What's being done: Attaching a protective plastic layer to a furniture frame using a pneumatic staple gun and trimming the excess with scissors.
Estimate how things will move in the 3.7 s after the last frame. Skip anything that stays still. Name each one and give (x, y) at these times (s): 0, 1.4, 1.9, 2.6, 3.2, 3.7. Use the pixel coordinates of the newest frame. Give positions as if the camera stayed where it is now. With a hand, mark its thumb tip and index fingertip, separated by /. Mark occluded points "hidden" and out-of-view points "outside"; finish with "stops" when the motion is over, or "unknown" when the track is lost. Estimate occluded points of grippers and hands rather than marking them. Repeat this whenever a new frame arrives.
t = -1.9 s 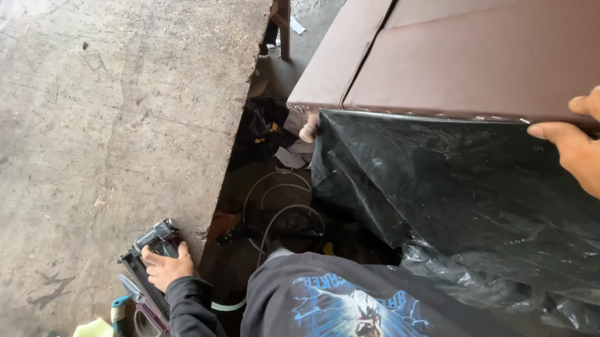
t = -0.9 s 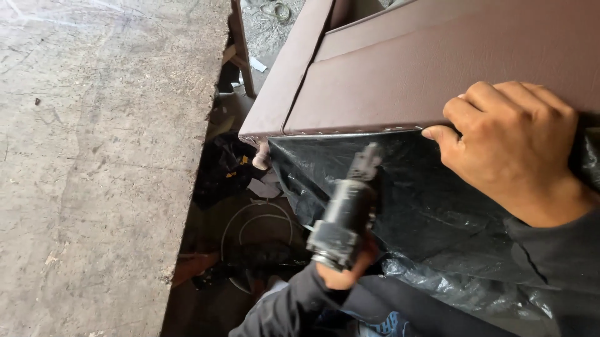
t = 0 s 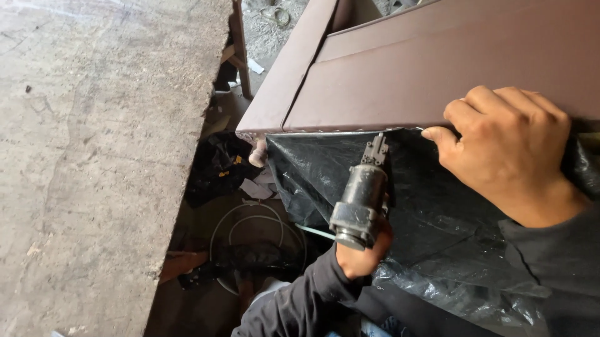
pneumatic staple gun: (363, 195) (283, 188) (261, 196) (238, 188) (214, 191) (210, 186)
left hand: (388, 215)/(386, 189) (336, 219)/(337, 187) (321, 220)/(322, 191) (303, 209)/(303, 186) (285, 206)/(283, 184) (282, 204)/(282, 183)
right hand: (433, 127)/(462, 133) (431, 131)/(457, 127) (435, 127)/(460, 122) (441, 130)/(468, 121) (445, 124)/(467, 112) (451, 132)/(475, 116)

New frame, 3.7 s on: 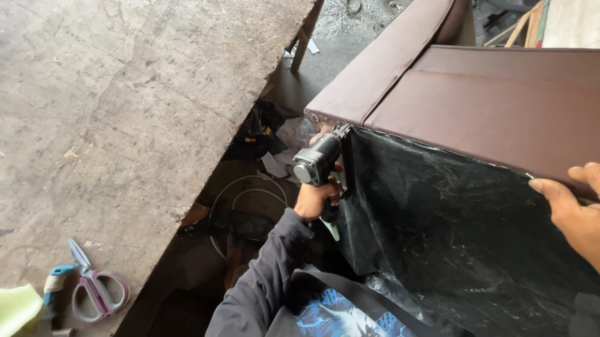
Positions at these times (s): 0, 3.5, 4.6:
pneumatic staple gun: (322, 156) (167, 168) (167, 168)
black plastic sheet: (459, 234) (459, 234) (476, 251)
right hand: (536, 182)/(570, 176) outside outside

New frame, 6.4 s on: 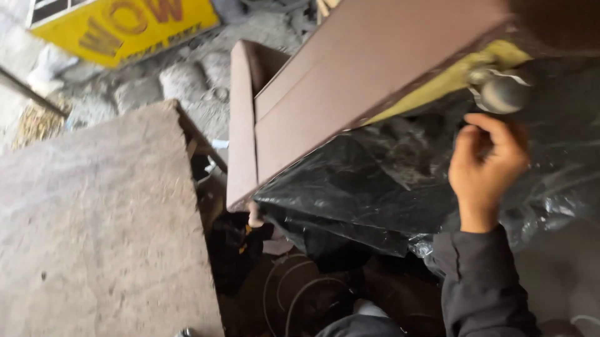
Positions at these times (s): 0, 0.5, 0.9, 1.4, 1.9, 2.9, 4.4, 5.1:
purple-handled scissors: outside (280, 288) (333, 159) (351, 131) (366, 137) (361, 110) (367, 103) (354, 114)
black plastic sheet: (422, 178) (469, 167) (488, 170) (484, 159) (473, 160) (484, 155) (484, 167) (471, 169)
metal ball caster wheel: (502, 92) (502, 92) (509, 78) (466, 89) (457, 86) (456, 80) (463, 86) (464, 80)
right hand: (472, 126)/(465, 121) (456, 110)/(454, 120) (480, 102)/(504, 96) (473, 107)/(486, 95) (446, 122)/(471, 111) (443, 93)/(483, 83) (461, 121)/(483, 110) (451, 111)/(471, 99)

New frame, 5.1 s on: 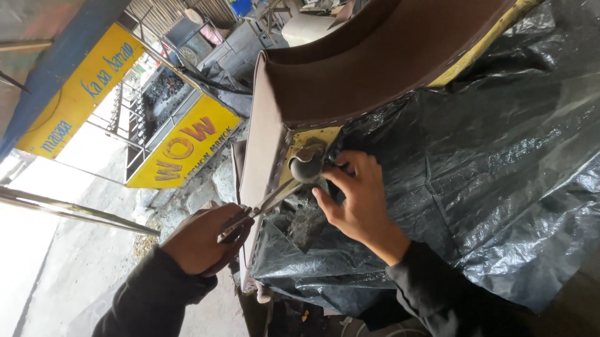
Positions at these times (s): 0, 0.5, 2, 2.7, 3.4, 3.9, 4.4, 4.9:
purple-handled scissors: (255, 213) (270, 197) (267, 181) (268, 183) (269, 180) (268, 177) stops
metal ball caster wheel: (307, 166) (312, 173) (325, 160) (312, 155) (320, 158) stops
left hand: (238, 243)/(248, 221) (255, 217)/(265, 201) (254, 198)/(255, 193) (254, 205)/(262, 190) (255, 200)/(262, 189) (248, 199)/(255, 192) (239, 192)/(244, 189) (242, 201)/(240, 193)
right hand: (317, 187)/(322, 176) (332, 184)/(321, 157) (319, 200)/(311, 169) (333, 203)/(308, 175) (320, 199)/(321, 177) (322, 189)/(326, 196) (319, 193)/(324, 200) (316, 193)/(323, 199)

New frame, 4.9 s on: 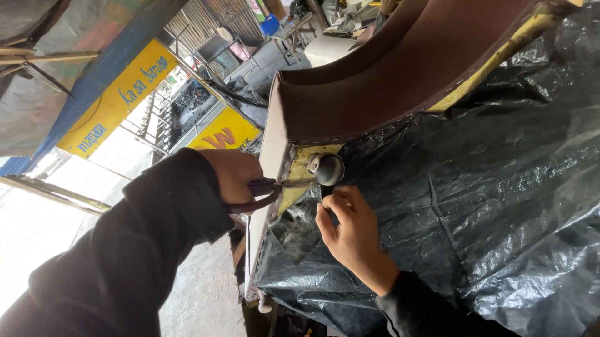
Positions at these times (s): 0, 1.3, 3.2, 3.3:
purple-handled scissors: (278, 185) (286, 197) hidden hidden
black plastic sheet: (436, 211) (434, 209) (396, 233) (396, 233)
metal ball caster wheel: (327, 168) (313, 170) (320, 174) (319, 175)
left hand: (250, 208)/(249, 201) (265, 216)/(259, 220) unknown
right hand: (320, 205)/(326, 211) (322, 208)/(328, 210) (347, 173)/(321, 159) (342, 174)/(319, 162)

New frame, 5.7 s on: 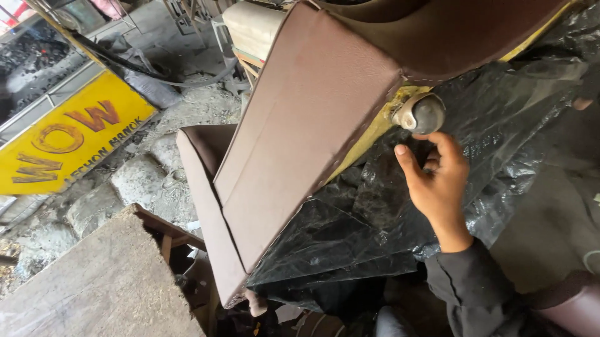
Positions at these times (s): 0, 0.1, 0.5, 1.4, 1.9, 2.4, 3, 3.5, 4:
purple-handled scissors: hidden hidden hidden (341, 193) (361, 175) (367, 176) (374, 170) (329, 206) (254, 116)
black plastic sheet: (408, 197) (408, 197) (427, 187) (461, 188) (457, 185) (462, 186) (464, 184) (468, 181) (441, 175)
right hand: (402, 148)/(420, 138) (385, 153)/(421, 138) (375, 165)/(412, 154) (402, 166)/(408, 174) (397, 167)/(402, 173) (405, 171)/(408, 177) (392, 205)/(396, 209) (390, 194)/(384, 186) (414, 158)/(432, 146)

